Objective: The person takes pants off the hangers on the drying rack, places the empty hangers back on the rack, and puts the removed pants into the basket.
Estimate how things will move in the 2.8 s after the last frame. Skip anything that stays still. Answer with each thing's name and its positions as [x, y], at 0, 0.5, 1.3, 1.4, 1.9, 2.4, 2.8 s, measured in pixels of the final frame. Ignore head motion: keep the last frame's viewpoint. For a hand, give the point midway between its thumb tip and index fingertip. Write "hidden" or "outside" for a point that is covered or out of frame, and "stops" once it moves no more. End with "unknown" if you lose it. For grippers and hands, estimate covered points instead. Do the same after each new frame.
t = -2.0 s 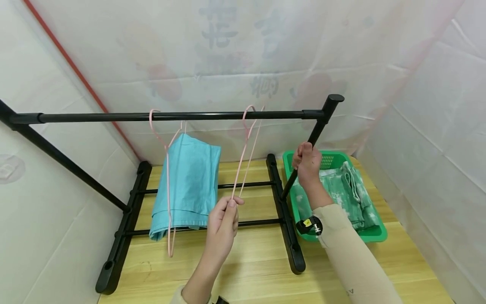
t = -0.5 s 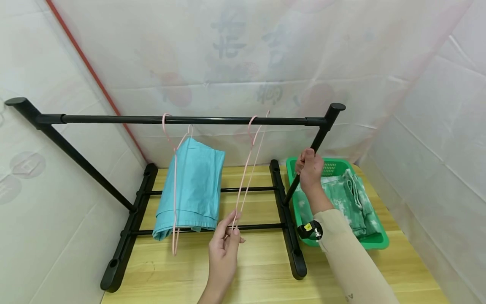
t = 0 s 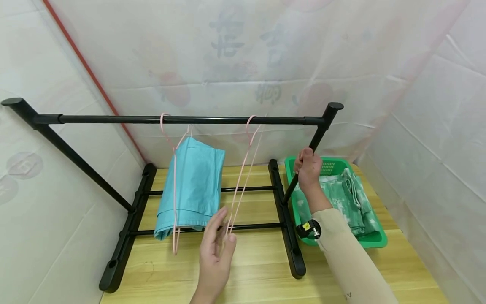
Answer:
left hand: [231, 225] [182, 215] [171, 193] [171, 193] [178, 194] [183, 197] unknown

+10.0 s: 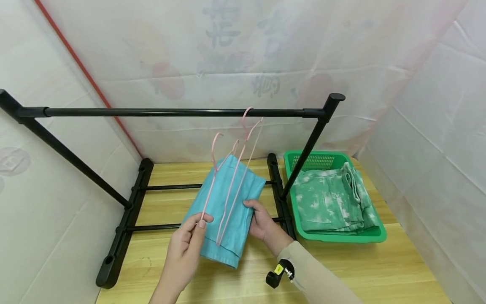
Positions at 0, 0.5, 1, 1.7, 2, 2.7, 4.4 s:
right hand: [244, 202] [249, 201] [248, 203] [254, 184] [253, 186] [247, 196] [244, 190]

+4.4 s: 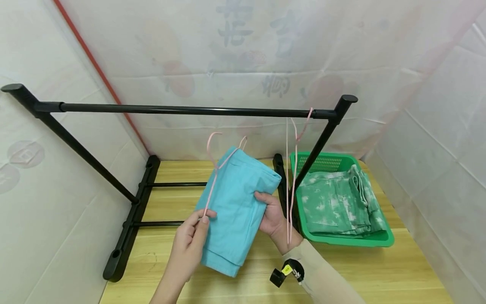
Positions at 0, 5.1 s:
pink wire hanger: [213, 182] [177, 179]
left hand: [213, 218] [180, 215]

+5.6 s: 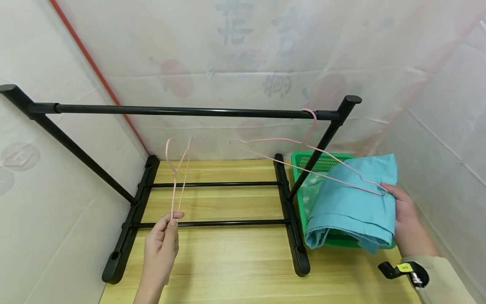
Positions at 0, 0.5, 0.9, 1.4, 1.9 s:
folded light blue pants: hidden [356, 213] [363, 220] hidden hidden

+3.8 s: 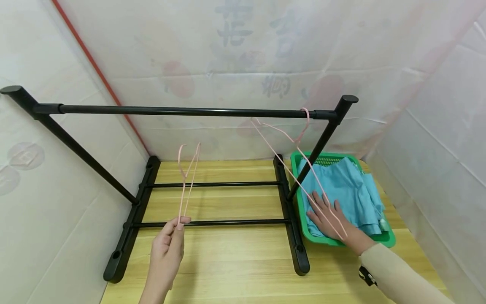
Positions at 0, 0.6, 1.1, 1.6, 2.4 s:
right hand: [313, 205] [314, 191] [304, 185] [320, 189] unknown

